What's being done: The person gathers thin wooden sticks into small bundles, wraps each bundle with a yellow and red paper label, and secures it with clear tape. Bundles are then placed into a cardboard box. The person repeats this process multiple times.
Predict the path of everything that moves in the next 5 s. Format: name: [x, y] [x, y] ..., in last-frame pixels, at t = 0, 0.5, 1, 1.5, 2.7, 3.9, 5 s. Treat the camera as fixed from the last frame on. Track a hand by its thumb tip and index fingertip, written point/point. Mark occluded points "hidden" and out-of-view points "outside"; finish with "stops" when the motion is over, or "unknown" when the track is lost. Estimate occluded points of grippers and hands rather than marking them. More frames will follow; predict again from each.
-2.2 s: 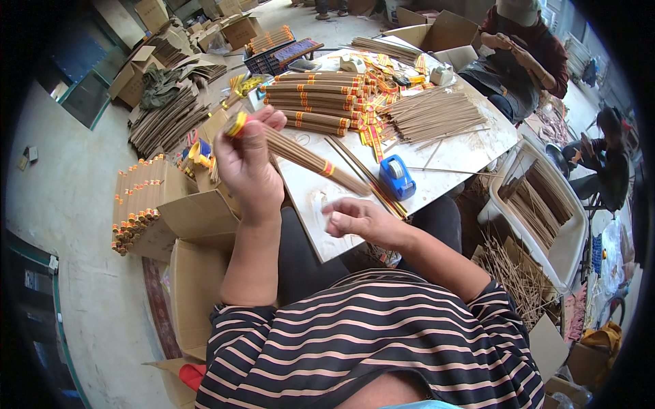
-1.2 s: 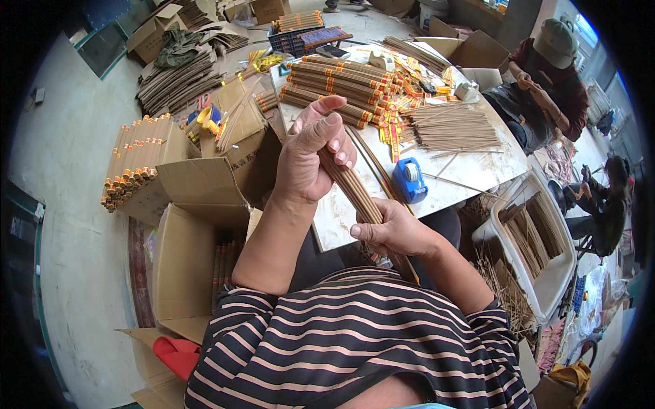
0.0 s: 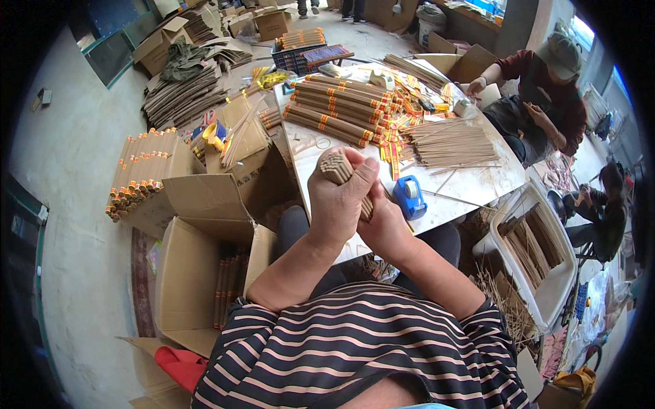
bundle of thin wooden sticks: [358, 199] [359, 180] [356, 176] [361, 170] [369, 270] [335, 257] [351, 260]
left hand: [377, 165]/[362, 162] [386, 151]/[369, 159] [386, 158]/[368, 162] [388, 178]/[377, 173] [374, 245]/[384, 260] [334, 242]/[347, 261] [352, 241]/[360, 265]
right hand: [347, 212]/[358, 180] [341, 196]/[345, 178] [340, 195]/[340, 170] [383, 192]/[382, 158] [371, 235]/[373, 235] [390, 20]/outside [358, 257]/[350, 245]

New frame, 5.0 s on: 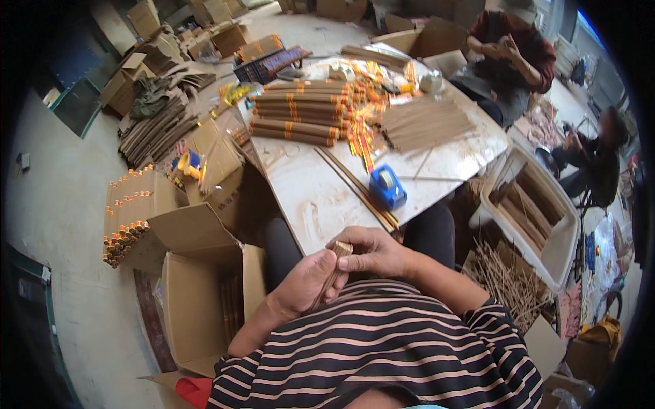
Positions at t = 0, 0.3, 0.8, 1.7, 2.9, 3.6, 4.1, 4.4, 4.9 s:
bundle of thin wooden sticks: [333, 271] [338, 272] [320, 264] [320, 260] [325, 270] [333, 262] [332, 271] stops
yellow and red paper label: hidden hidden hidden hidden [381, 125] [353, 253] [343, 252] stops
left hand: [328, 252]/[343, 274] [337, 246]/[349, 268] [316, 249]/[333, 266] [318, 241]/[334, 259] [325, 248]/[342, 267] [335, 248]/[350, 263] [336, 251]/[353, 260] [326, 247]/[349, 264] [334, 248]/[352, 266]
right hand: [339, 267]/[330, 255] [346, 260]/[336, 242] [332, 18]/outside [371, 166]/[379, 160] [377, 128]/[378, 130] [358, 250]/[356, 254] [346, 255]/[354, 260] [345, 254]/[355, 262] [347, 257]/[360, 262]

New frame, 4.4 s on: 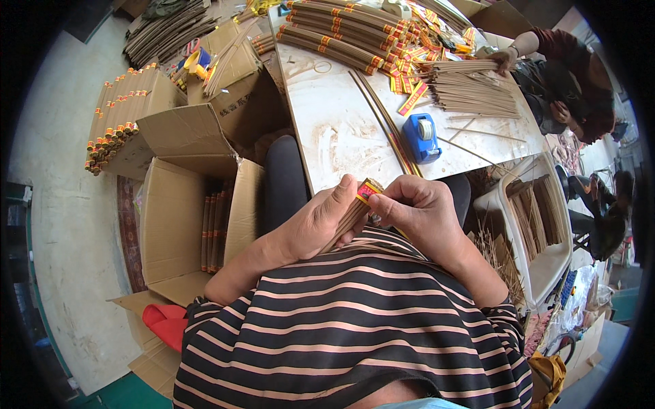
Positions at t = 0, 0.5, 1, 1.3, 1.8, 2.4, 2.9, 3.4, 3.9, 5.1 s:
bundle of thin wooden sticks: [346, 223] [348, 219] [356, 216] [357, 217] [363, 207] [378, 224] [378, 228] [374, 226] [368, 216] [361, 209]
yellow and red paper label: [367, 191] [373, 190] [378, 193] [379, 195] [383, 188] [395, 204] [395, 214] [395, 213] [385, 196] [381, 190]
left hand: [354, 184]/[372, 210] [363, 187]/[376, 213] [368, 188]/[376, 213] [368, 189]/[376, 215] [378, 195]/[377, 188] [396, 214]/[387, 173] [402, 218]/[385, 178] [398, 216]/[382, 179] [381, 198]/[374, 178] [377, 191]/[379, 200]
right hand: [373, 198]/[379, 209] [375, 202]/[385, 211] [378, 201]/[387, 208] [378, 204]/[390, 210] [384, 200]/[391, 199] [397, 221]/[384, 209] [401, 231]/[387, 210] [399, 222]/[389, 207] [385, 217]/[401, 180] [385, 202]/[405, 199]

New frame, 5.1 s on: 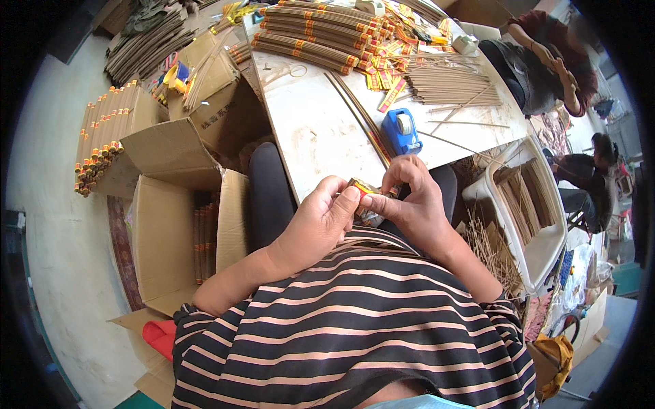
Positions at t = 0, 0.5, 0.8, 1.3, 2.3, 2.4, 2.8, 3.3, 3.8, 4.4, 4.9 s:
bundle of thin wooden sticks: [343, 210] [352, 208] [360, 212] [364, 219] [352, 249] [351, 248] [355, 248] [338, 220] [339, 220] [335, 231] [345, 230]
yellow and red paper label: [361, 189] [366, 189] [375, 199] [378, 210] [384, 232] [383, 234] [389, 239] [361, 200] [355, 195] [363, 193] [363, 201]
left hand: [356, 190]/[360, 200] [366, 198]/[360, 201] [372, 203]/[369, 208] [377, 216]/[383, 225] [369, 213]/[384, 225] [364, 207]/[383, 225] [373, 213]/[391, 227] [357, 199]/[358, 195] [346, 191]/[357, 193] [351, 186]/[369, 194] [364, 204]/[370, 215]
right hand: [366, 200]/[386, 196] [368, 206]/[364, 198] [377, 214]/[361, 199] [382, 221]/[373, 211] [387, 230]/[376, 222] [387, 233]/[377, 225] [393, 241]/[382, 238] [368, 209]/[375, 197] [363, 203]/[367, 204] [367, 206]/[361, 179] [365, 220]/[370, 194]

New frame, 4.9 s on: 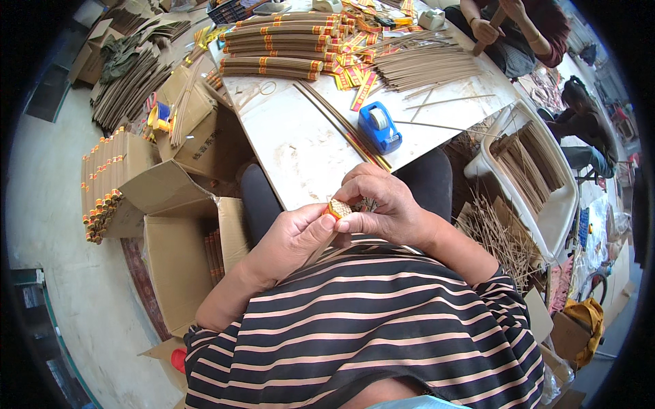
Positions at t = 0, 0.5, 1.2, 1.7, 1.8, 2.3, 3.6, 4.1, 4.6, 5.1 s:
bundle of thin wooden sticks: [322, 243] [296, 240] [333, 168] [331, 172] [331, 172] [319, 178] [310, 239] [314, 243] stops
yellow and red paper label: [336, 212] [330, 168] [373, 103] [369, 102] [369, 102] [361, 99] [355, 155] [356, 164] stops
left hand: [334, 216]/[348, 223] [329, 164]/[336, 180] [375, 99]/[374, 112] [370, 98]/[370, 111] [369, 98]/[370, 112] [361, 92]/[362, 108] [355, 160]/[364, 177] [349, 161]/[363, 178] [352, 157]/[365, 181] [346, 158]/[367, 166]
right hand: [340, 230]/[342, 203] [392, 128]/[393, 131] [391, 132]/[394, 136] [396, 148]/[397, 151] [395, 149]/[396, 152] [414, 138]/[412, 145] [359, 167]/[376, 170] [363, 173]/[382, 171] [364, 175]/[382, 170] [362, 178]/[379, 162]

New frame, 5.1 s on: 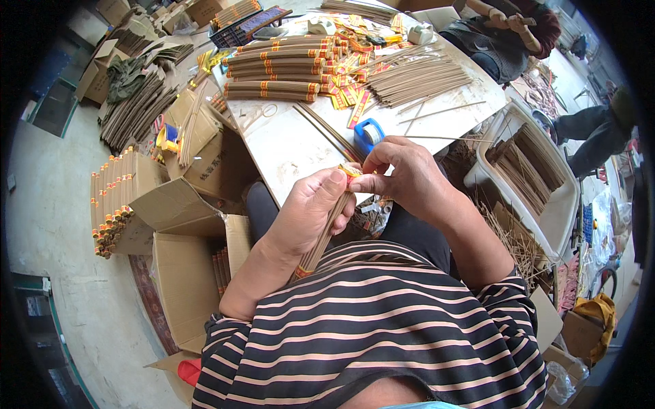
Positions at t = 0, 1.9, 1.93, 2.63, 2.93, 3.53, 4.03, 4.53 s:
bundle of thin wooden sticks: [315, 251] [301, 170] [301, 170] [296, 135] [270, 137] [190, 202] [230, 286] hidden
yellow and red paper label: [348, 174] [221, 94] [218, 93] [233, 76] [199, 56] [201, 202] [210, 244] hidden
left hand: [338, 168]/[360, 176] [243, 64]/[252, 98] [243, 64]/[250, 99] [266, 71]/[263, 73] [271, 103]/[276, 119] [167, 173]/[184, 178] [229, 276]/[230, 278] [267, 282]/[261, 278]
right hand: [354, 187]/[371, 172] [297, 197]/[307, 185] [296, 197]/[307, 186] [301, 171]/[315, 165] [284, 190]/[297, 192] [255, 230]/[251, 213] [300, 184]/[303, 182] [307, 189]/[311, 188]

